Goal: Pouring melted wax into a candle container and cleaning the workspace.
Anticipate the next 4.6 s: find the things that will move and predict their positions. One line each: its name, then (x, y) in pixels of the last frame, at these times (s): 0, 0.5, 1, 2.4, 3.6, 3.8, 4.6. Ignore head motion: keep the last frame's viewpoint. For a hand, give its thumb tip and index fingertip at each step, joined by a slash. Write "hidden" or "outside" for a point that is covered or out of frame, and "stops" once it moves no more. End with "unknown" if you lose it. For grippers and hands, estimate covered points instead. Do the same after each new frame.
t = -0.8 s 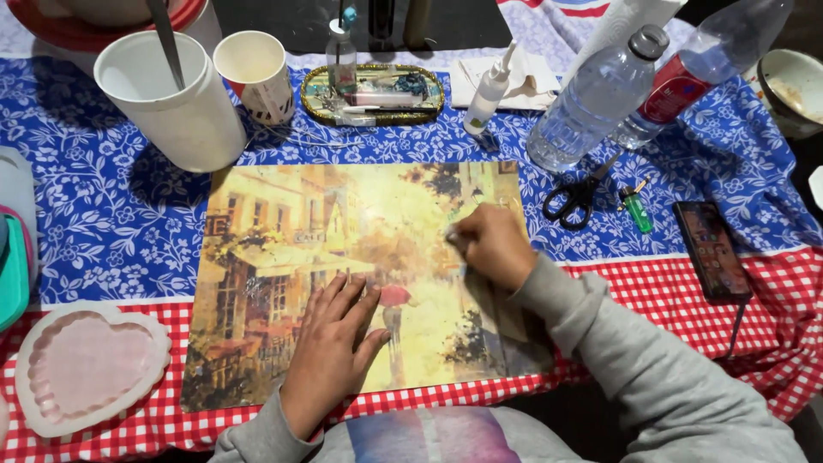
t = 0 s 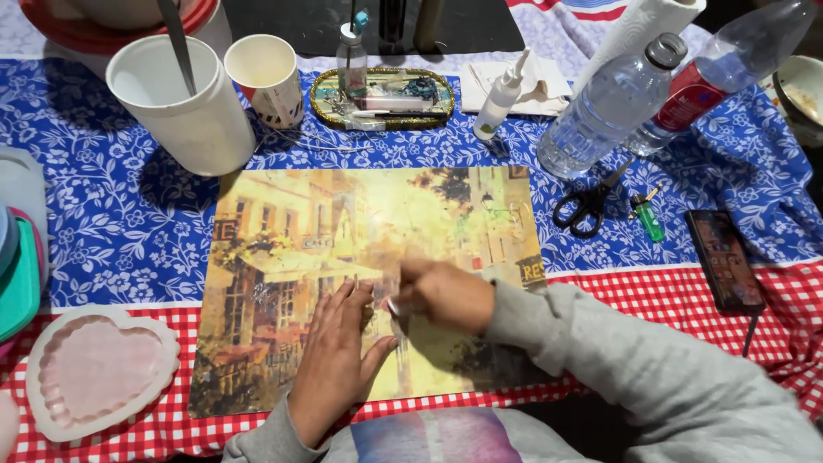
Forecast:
crumpled white paper towel: (392, 306) (371, 270) (442, 277) (437, 316) (444, 312) (466, 225) (480, 221)
left hand: (393, 338)/(366, 285) (392, 337)/(362, 283) (395, 341)/(363, 290) (398, 311)/(387, 305) (425, 339)/(434, 306) (406, 341)/(395, 295) (397, 351)/(339, 275)
right hand: (408, 312)/(401, 306) (385, 286)/(377, 275) (449, 274)/(427, 264) (459, 301)/(464, 294) (461, 312)/(447, 288) (476, 246)/(467, 222) (501, 245)/(481, 239)

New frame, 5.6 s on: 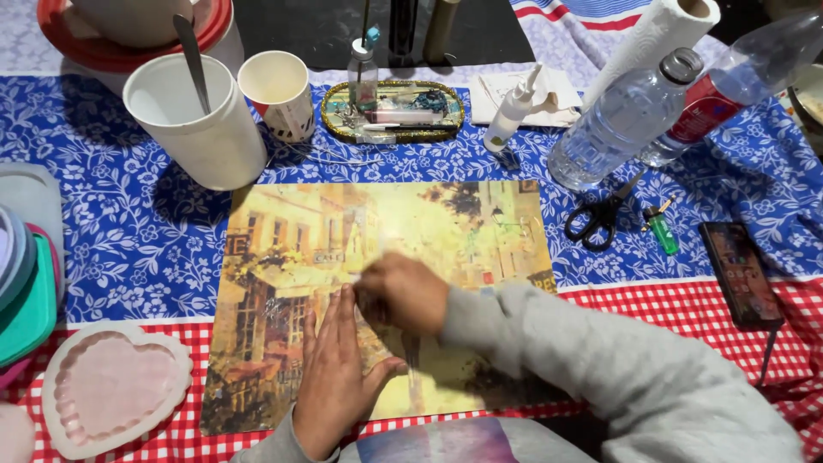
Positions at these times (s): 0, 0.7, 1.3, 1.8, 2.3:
crumpled white paper towel: hidden (620, 261) (651, 236) stops
paper cup with red print: (278, 96) (278, 96) (278, 96) (276, 97) (309, 68)
left hand: (404, 363)/(342, 285) (372, 356)/(346, 314) (168, 406)/(90, 415) (126, 416)/(23, 440) (112, 421)/(36, 444)
right hand: (380, 302)/(370, 290) (636, 293)/(613, 267) (504, 278)/(471, 254) (282, 130)/(288, 33) (308, 102)/outside

